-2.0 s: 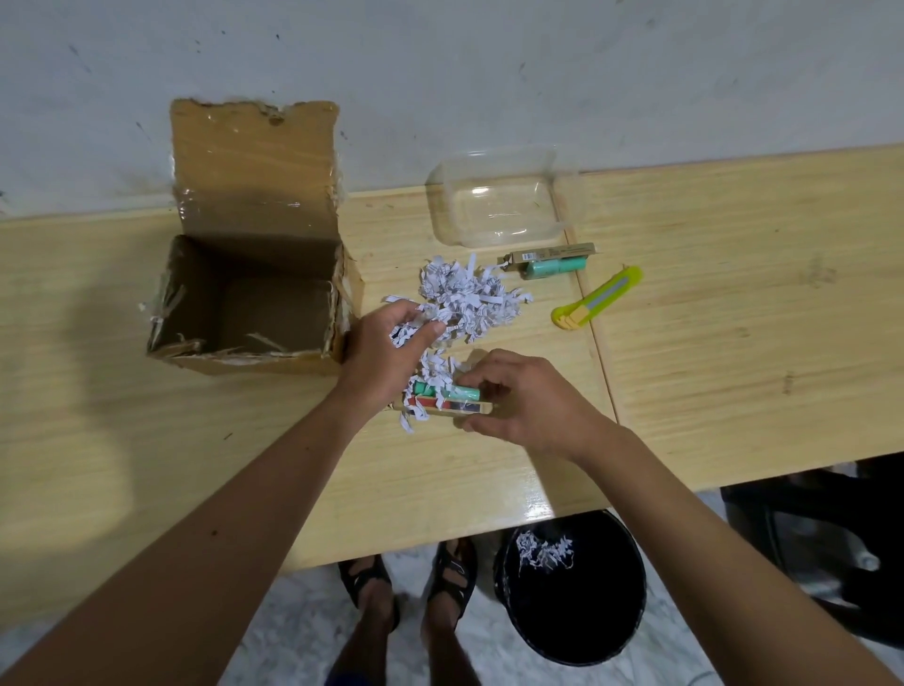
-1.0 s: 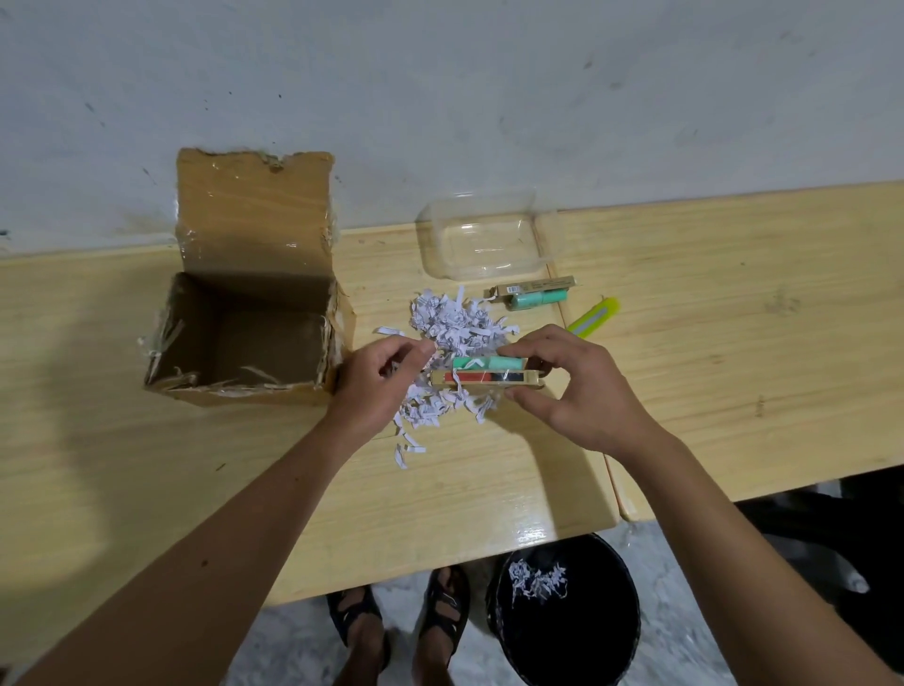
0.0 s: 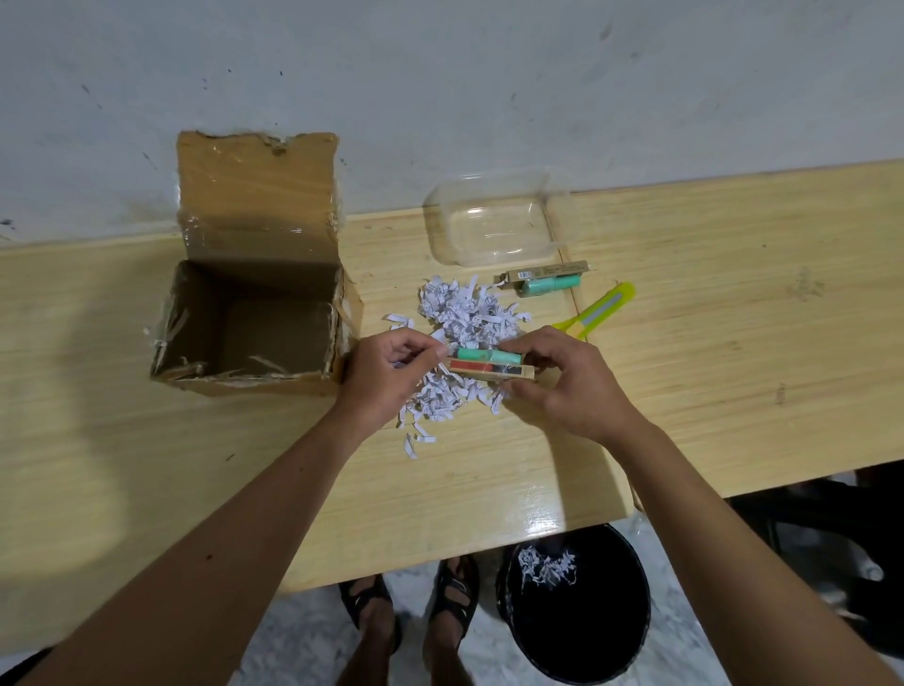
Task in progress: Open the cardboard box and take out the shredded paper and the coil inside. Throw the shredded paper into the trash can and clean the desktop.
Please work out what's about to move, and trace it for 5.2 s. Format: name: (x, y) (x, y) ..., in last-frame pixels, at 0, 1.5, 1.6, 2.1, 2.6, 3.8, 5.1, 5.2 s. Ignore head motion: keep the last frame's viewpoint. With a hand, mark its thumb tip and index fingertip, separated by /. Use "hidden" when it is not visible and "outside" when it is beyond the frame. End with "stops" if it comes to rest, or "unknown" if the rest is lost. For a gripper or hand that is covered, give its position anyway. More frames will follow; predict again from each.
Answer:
green coil with red-labelled cardboard pack: (489, 365) (553, 301) (539, 306) (559, 303) stops
bunch of white shredded paper: (459, 334) (459, 334) (459, 334) (448, 357) (449, 354) (460, 376) (602, 594) (596, 589)
left hand: (444, 351)/(444, 350) (446, 356)/(443, 338) (440, 347)/(443, 328) (415, 354)/(431, 315) (415, 353)/(425, 306) (446, 405)/(452, 370) outside/(737, 674) outside/(734, 673)
right hand: (510, 387)/(502, 347) (561, 325)/(559, 284) (524, 332)/(523, 288) (468, 391)/(461, 319) (477, 401)/(481, 304) (468, 402)/(470, 371) outside outside

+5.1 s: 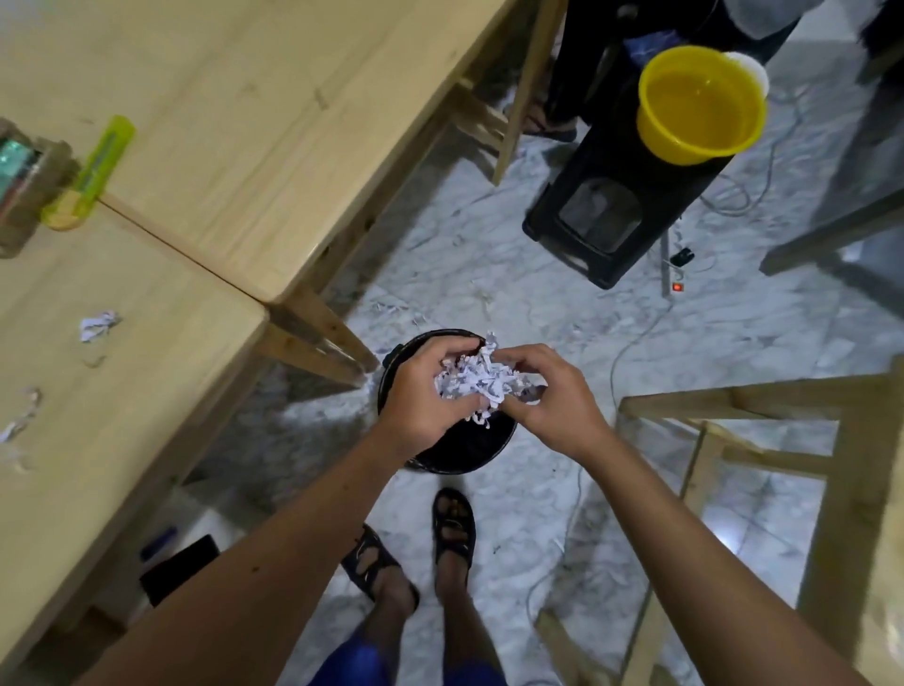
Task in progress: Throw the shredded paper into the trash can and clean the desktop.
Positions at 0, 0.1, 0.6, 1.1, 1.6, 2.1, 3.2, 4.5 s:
bunch of white shredded paper: (482, 379) (477, 380) (446, 403) stops
small white paper scraps: (20, 421) (20, 421) (20, 421) (20, 421) (20, 421) (34, 436) outside (268, 298)
left hand: (483, 400)/(471, 345) (479, 401)/(469, 346) (450, 386)/(436, 337) (138, 347)/(88, 304) outside outside outside (179, 341)/(166, 290)
right hand: (499, 398)/(494, 358) (497, 396)/(495, 356) (484, 385)/(481, 352) (221, 320)/(198, 277) (26, 453)/outside outside outside (277, 315)/(272, 313)

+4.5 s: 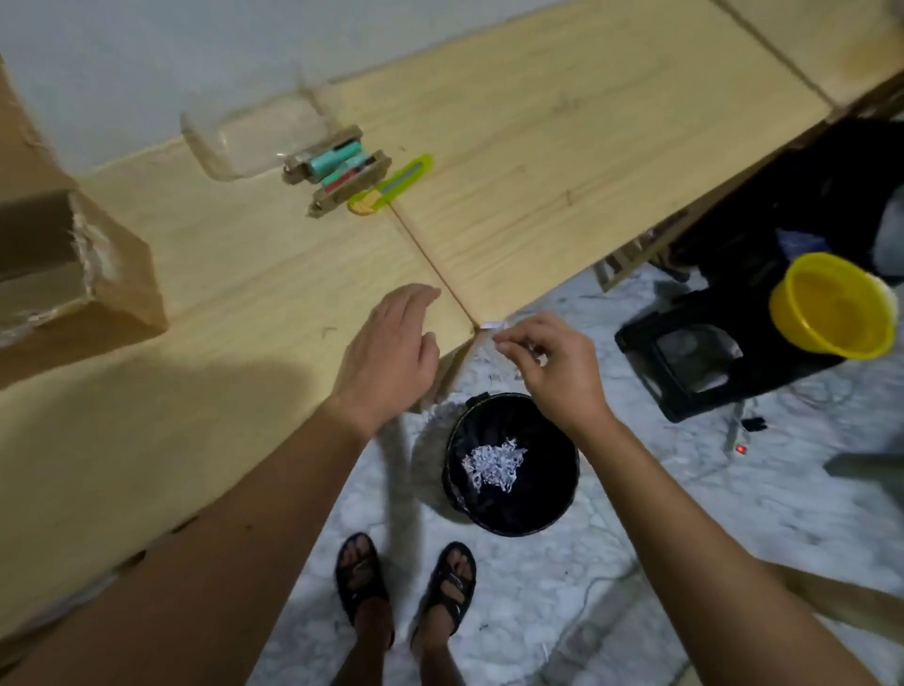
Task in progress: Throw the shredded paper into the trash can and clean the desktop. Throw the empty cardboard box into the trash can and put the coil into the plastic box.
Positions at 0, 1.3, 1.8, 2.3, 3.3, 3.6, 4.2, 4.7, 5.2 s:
brown cardboard box: (59, 269) (59, 269) (59, 269) (59, 269) (110, 246) (142, 247) (175, 284) (203, 277) (457, 241)
left hand: (427, 333)/(430, 292) (498, 347)/(511, 307) (498, 347)/(512, 306) (478, 334)/(485, 295) outside outside outside outside (384, 182)/(344, 140)
right hand: (503, 346)/(499, 342) (602, 447)/(589, 431) (592, 446)/(590, 432) (573, 399)/(571, 387) outside outside/(48, 117) (14, 157)/(27, 199) (73, 227)/(102, 196) (511, 185)/(539, 160)

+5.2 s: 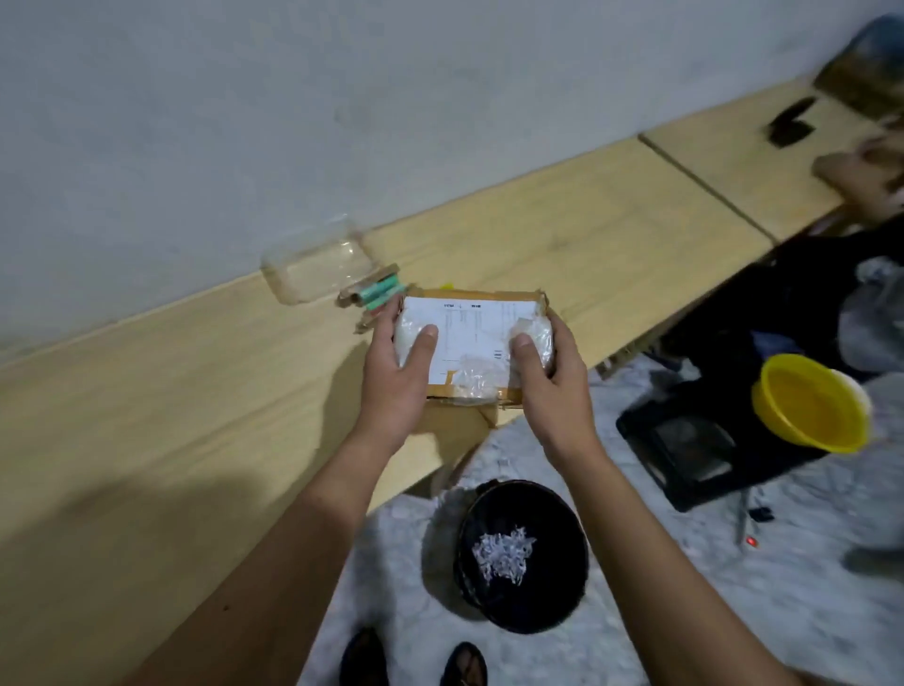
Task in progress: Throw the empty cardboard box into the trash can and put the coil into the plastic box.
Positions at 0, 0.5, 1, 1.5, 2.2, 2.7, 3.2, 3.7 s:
brown cardboard box: (473, 345) (569, 509) (510, 564) stops
green coil with red-labelled cardboard pack: (379, 308) (379, 308) (379, 308) (379, 308) (387, 304) (386, 310) (353, 255) (332, 279)
green coil with cardboard pack: (370, 287) (370, 287) (370, 287) (370, 287) (378, 289) (378, 295) (340, 239) (330, 260)
left hand: (431, 327)/(402, 295) (598, 495)/(566, 459) (570, 497)/(529, 456) (478, 376)/(457, 344) (321, 340)/(296, 306) stops
right hand: (523, 332)/(542, 309) (659, 526)/(680, 501) (640, 530)/(660, 503) (555, 424)/(574, 387) (396, 315)/(387, 269) (386, 328)/(380, 283) (355, 270)/(345, 227) (340, 275)/(326, 244)

